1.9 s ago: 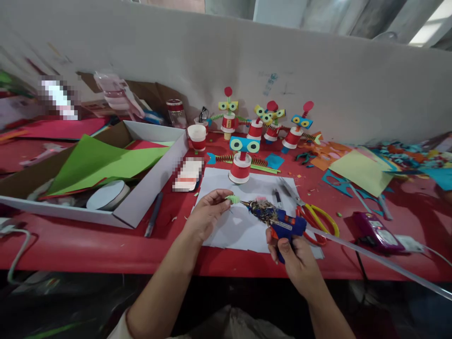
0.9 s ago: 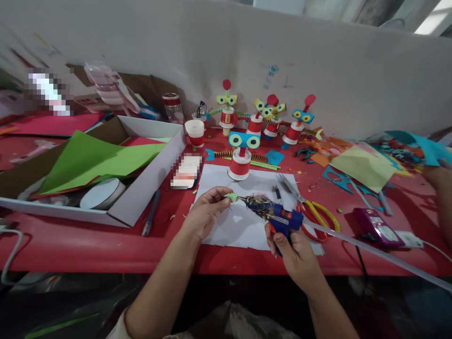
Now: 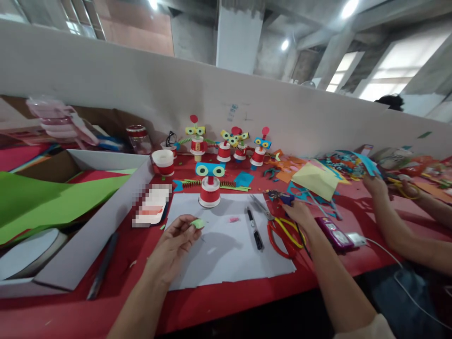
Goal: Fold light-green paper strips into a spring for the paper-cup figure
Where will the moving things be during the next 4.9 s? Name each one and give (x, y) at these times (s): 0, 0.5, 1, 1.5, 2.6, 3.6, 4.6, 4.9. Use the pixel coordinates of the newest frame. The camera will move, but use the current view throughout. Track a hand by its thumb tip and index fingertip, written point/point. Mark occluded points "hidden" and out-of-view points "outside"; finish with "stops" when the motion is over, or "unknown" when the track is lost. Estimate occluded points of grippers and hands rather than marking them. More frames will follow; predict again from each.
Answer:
light-green paper spring: (198, 224) (222, 222) (224, 202) (215, 151) (212, 158) stops
left hand: (199, 226)/(194, 219) (220, 223)/(224, 186) (208, 195)/(209, 173) (218, 177)/(210, 154) (214, 176)/(212, 162) (215, 174)/(210, 158) (171, 150)/(154, 136) (167, 210)/(153, 205)
right hand: (283, 205)/(287, 206) (225, 215)/(219, 214) (226, 199)/(232, 198) (214, 152)/(218, 146) (213, 159)/(212, 154) (214, 157)/(212, 152) (253, 159)/(247, 159) (224, 248)/(217, 251)

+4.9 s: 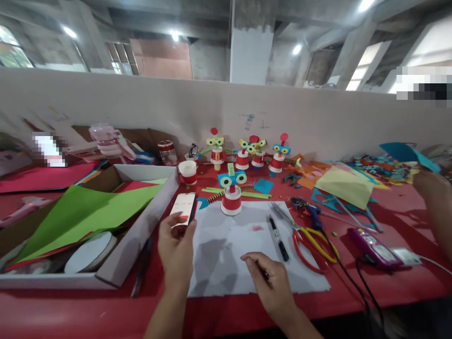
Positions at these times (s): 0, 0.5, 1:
left hand: (192, 217)/(180, 212) (196, 282)/(201, 282) (147, 266)/(154, 258)
right hand: (248, 257)/(240, 259) (243, 267)/(238, 269) (248, 263)/(244, 263)

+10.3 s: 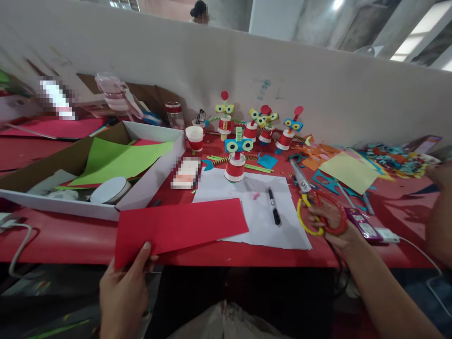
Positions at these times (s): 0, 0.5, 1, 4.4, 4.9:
large red paper sheet: hidden (175, 223) (187, 237) (99, 163) (99, 163)
red-and-yellow scissors: (309, 197) (286, 234) (260, 277) (231, 259) (223, 256)
small red paper piece: hidden hidden hidden (200, 200) (212, 207)

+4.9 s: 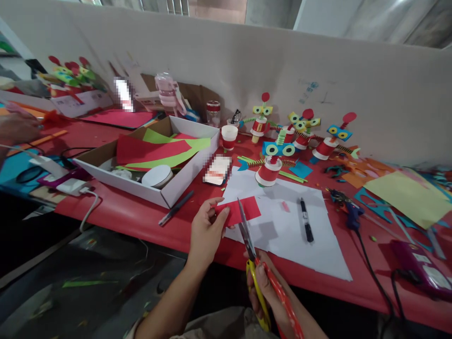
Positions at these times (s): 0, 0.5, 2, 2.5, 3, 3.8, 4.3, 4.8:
red-and-yellow scissors: (256, 264) (253, 252) (295, 261) hidden hidden (280, 273) (281, 278) (282, 279)
small red paper piece: (244, 209) (241, 206) (241, 208) (247, 208) (258, 212) (264, 226) (258, 224) (257, 224)
left hand: (232, 207)/(224, 200) (231, 205)/(224, 198) (240, 210)/(233, 203) (245, 205)/(244, 207) (259, 214)/(248, 218) (267, 228)/(254, 233) (262, 224)/(251, 228) (267, 228)/(265, 226)
right hand: (257, 259)/(245, 258) (251, 249)/(248, 269) (298, 264)/(284, 284) unknown

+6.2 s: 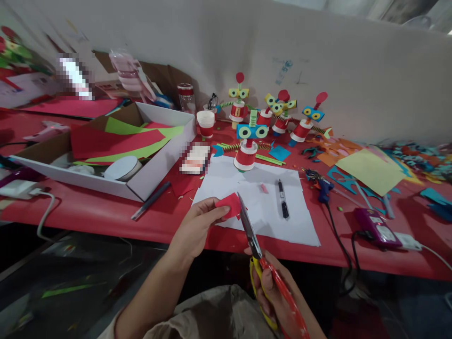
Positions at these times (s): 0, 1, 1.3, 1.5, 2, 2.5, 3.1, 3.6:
small red paper piece: (228, 206) (233, 211) (231, 211) (231, 208) (228, 205) (230, 204) (235, 213) (231, 210)
left hand: (233, 207)/(226, 212) (246, 214)/(243, 215) (242, 214)/(240, 215) (236, 212)/(235, 214) (230, 208)/(223, 213) (235, 208)/(231, 213) (241, 218)/(236, 222) (232, 210)/(228, 215)

